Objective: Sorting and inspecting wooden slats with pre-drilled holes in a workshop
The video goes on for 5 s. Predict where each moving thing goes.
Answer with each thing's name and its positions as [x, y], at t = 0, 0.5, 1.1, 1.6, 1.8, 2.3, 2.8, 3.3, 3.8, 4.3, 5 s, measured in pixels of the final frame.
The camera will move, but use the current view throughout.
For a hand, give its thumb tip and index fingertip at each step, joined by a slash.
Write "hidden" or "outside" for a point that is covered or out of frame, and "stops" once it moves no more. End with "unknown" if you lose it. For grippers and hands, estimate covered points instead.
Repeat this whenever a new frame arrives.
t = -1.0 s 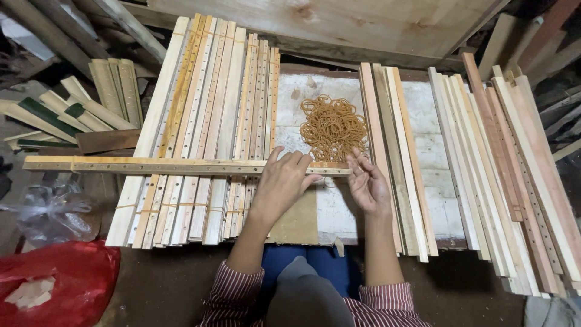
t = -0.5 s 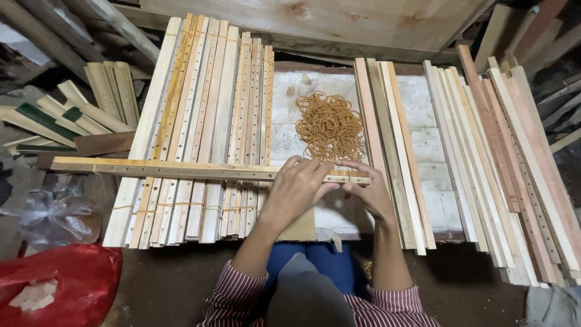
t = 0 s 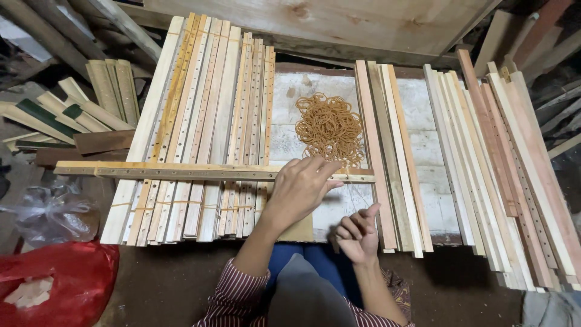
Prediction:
bundle of drilled wooden slats: [213, 173] [208, 180] [221, 103] [341, 119] [328, 114] [340, 119] [352, 121] [345, 125] [302, 133] [270, 142] [259, 122]
left hand: [338, 183]/[337, 167] [334, 202]/[335, 189] [331, 179]/[317, 162] [343, 209]/[340, 197] [344, 202]/[342, 189] [347, 215]/[343, 204] [346, 212]/[344, 202] [343, 211]/[340, 205] [305, 211]/[304, 197] [269, 190]/[265, 181] [259, 191]/[256, 191]
right hand: [382, 207]/[372, 214] [360, 196]/[356, 189] [364, 205]/[358, 196] [345, 221]/[341, 221] [326, 245]/[324, 242] [334, 216]/[322, 219] [331, 224]/[322, 224] [327, 232]/[319, 229] [302, 235]/[310, 190] [271, 212]/[278, 181] [266, 196]/[265, 164]

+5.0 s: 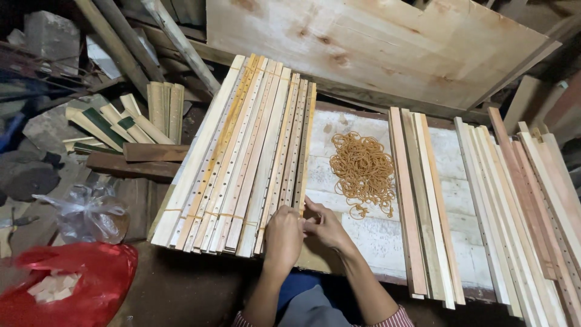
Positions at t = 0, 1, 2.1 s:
left hand: [301, 222]/[298, 222] [392, 254]/[398, 241] [457, 284]/[454, 263]
right hand: [303, 228]/[305, 197] [382, 262]/[376, 257] [497, 298]/[506, 293]

